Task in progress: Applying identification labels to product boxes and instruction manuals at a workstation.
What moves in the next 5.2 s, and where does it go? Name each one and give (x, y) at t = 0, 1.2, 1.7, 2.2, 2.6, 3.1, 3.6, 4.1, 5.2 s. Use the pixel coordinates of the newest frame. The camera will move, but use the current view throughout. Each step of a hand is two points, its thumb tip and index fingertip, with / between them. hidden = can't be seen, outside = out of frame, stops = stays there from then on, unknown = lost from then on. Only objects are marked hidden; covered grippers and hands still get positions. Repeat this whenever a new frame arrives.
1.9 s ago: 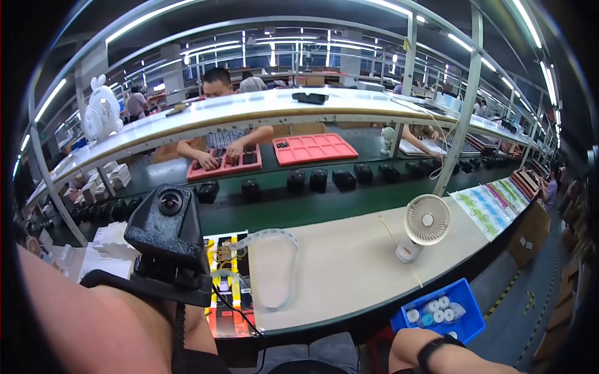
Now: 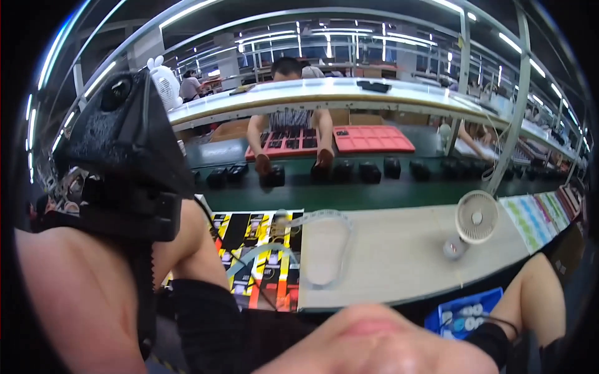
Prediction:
stack of white instruction manuals: hidden (204, 202) (204, 202) (204, 206) (202, 207) (204, 200) (217, 174) (304, 193) (321, 231)
small white desk fan: (473, 223) (473, 223) (473, 223) (473, 223) (473, 223) (473, 223) (488, 219) (498, 228) (482, 216)

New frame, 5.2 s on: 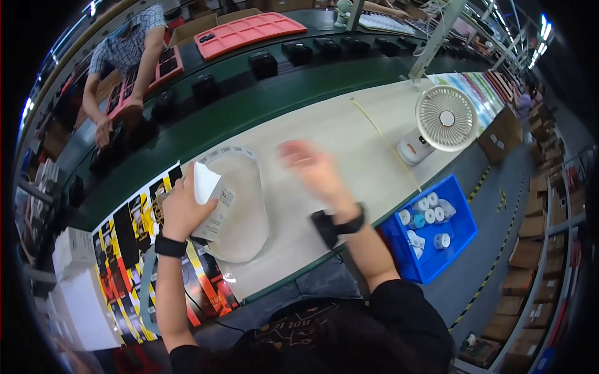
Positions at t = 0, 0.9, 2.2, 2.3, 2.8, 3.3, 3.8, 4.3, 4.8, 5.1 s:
stack of white instruction manuals: (212, 199) (210, 197) (205, 290) (201, 294) (175, 307) (162, 358) (141, 307) (205, 221) (334, 188) (319, 204)
yellow rubber band: hidden hidden (221, 312) (221, 317) (255, 304) (139, 210) hidden hidden hidden hidden
left hand: (214, 202)/(192, 162) (213, 200)/(190, 161) (208, 288)/(190, 232) (208, 298)/(188, 239) (155, 317)/(147, 278) outside/(148, 354) (146, 333)/(114, 300) (218, 246)/(164, 168) (319, 212)/(329, 166) (315, 223)/(322, 190)
right hand: (295, 155)/(287, 149) (434, 140)/(428, 139) (240, 286)/(225, 283) (240, 294)/(227, 291) (247, 297)/(247, 292) (145, 209)/(142, 204) (147, 250)/(130, 242) (505, 349)/(486, 365) (331, 201)/(323, 130) (332, 216)/(301, 169)

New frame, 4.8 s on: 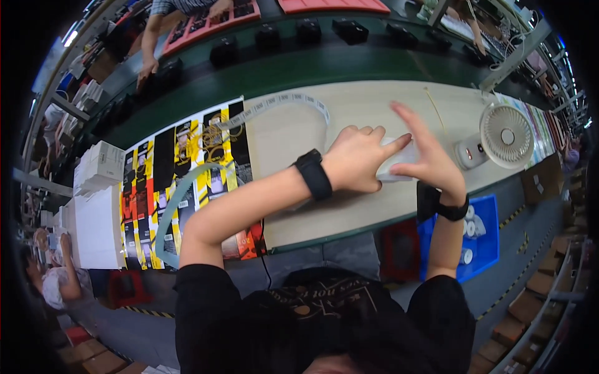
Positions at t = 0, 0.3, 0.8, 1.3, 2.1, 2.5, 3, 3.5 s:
stack of white instruction manuals: (398, 159) (378, 171) (362, 160) (397, 150) (359, 166) (340, 163) (343, 168) (343, 168)
blue-backed strip of QR labels: (314, 103) (314, 103) (314, 103) (314, 103) (325, 164) (286, 124) (203, 156) (153, 227)
left hand: (376, 179)/(397, 139) (366, 190)/(381, 161) (302, 185)/(307, 156) (231, 242)/(231, 219) (241, 124)/(235, 128) (136, 59)/(138, 46) unknown
right hand: (396, 168)/(402, 103) (383, 188)/(369, 134) (382, 172)/(371, 127) (422, 144)/(414, 139) (375, 172)/(368, 167) (354, 171)/(345, 162) (383, 170)/(393, 147) unknown

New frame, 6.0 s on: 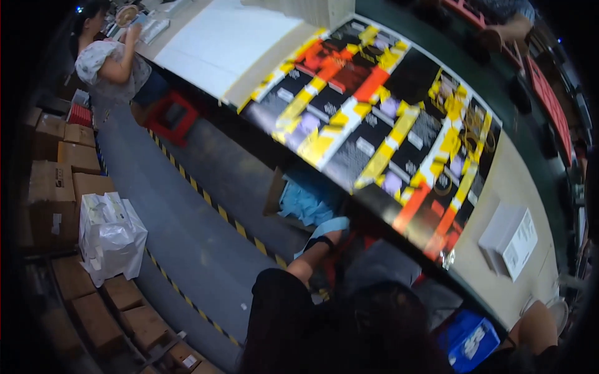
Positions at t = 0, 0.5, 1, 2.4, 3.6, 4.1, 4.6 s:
blue-backed strip of QR labels: (328, 229) (341, 261) (533, 266) (483, 267) (454, 341) (480, 285) (467, 250)
small QR code sticker: hidden hidden hidden (523, 285) (538, 265) (534, 268) (522, 252)
left hand: (343, 228)/(340, 227) (336, 264)/(333, 260) (562, 277)/(539, 278) (504, 261)/(498, 258) (486, 342)/(482, 340) (507, 271)/(508, 273) (491, 222)/(494, 219)

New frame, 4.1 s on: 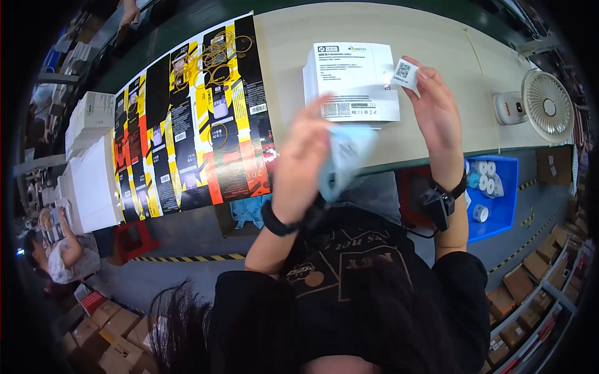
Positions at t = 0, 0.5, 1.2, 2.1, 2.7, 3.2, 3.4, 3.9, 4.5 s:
stack of white instruction manuals: (352, 82) (347, 86) (343, 102) (343, 102) (343, 102) (343, 102) (343, 102) (300, 117) (234, 109)
blue-backed strip of QR labels: (344, 159) (305, 141) (303, 159) (366, 180) (364, 181) (363, 178) (362, 175) (311, 211) (253, 250)
small QR code sticker: (404, 72) (380, 72) (418, 86) (352, 114) (350, 113) (349, 112) (348, 111) (293, 117) (224, 111)
left hand: (325, 131)/(341, 126) (286, 101)/(296, 90) (290, 140)/(294, 133) (350, 174)/(344, 176) (350, 175)/(343, 176) (348, 175)/(343, 175) (346, 168)/(340, 171) (253, 145)/(264, 146) (180, 232)/(191, 223)
right hand: (423, 72)/(412, 64) (392, 72)/(383, 73) (433, 86)/(430, 88) (364, 106)/(370, 108) (361, 108)/(369, 109) (351, 96)/(374, 52) (371, 88)/(386, 53) (321, 125)/(330, 84) (244, 115)/(247, 70)

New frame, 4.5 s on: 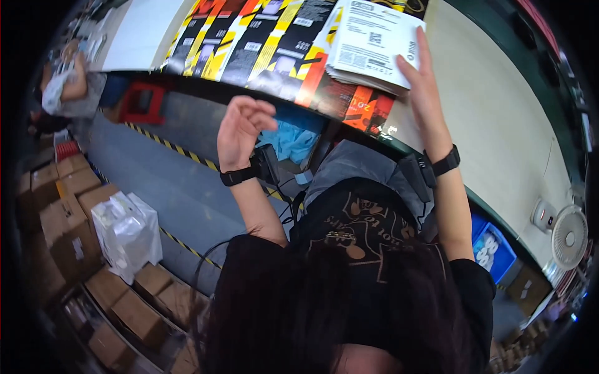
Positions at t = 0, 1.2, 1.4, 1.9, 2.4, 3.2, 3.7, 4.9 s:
stack of white instruction manuals: (376, 45) (392, 47) (392, 47) (429, 76) (414, 74) (362, 60) (380, 69) (397, 70)
blue-backed strip of QR labels: (303, 178) (279, 178) (251, 173) (230, 75) (356, 120) (358, 68) (416, 136) (424, 119)
small QR code sticker: (375, 39) hidden hidden hidden (422, 67) (382, 61) (449, 111) (449, 111)
left hand: (235, 110)/(255, 109) (282, 176)/(272, 169) (220, 159)/(213, 144) (210, 34)/outside (378, 41)/(385, 44) (358, 75)/(355, 38) (423, 132)/(434, 100) (409, 106)/(408, 94)
right hand: (395, 57)/(417, 29) (402, 56)/(403, 20) (347, 67)/(332, 36) (392, 96)/(391, 64) (438, 84)/(437, 72) (402, 73)/(417, 57) (464, 124)/(483, 103) (446, 128)/(436, 116)

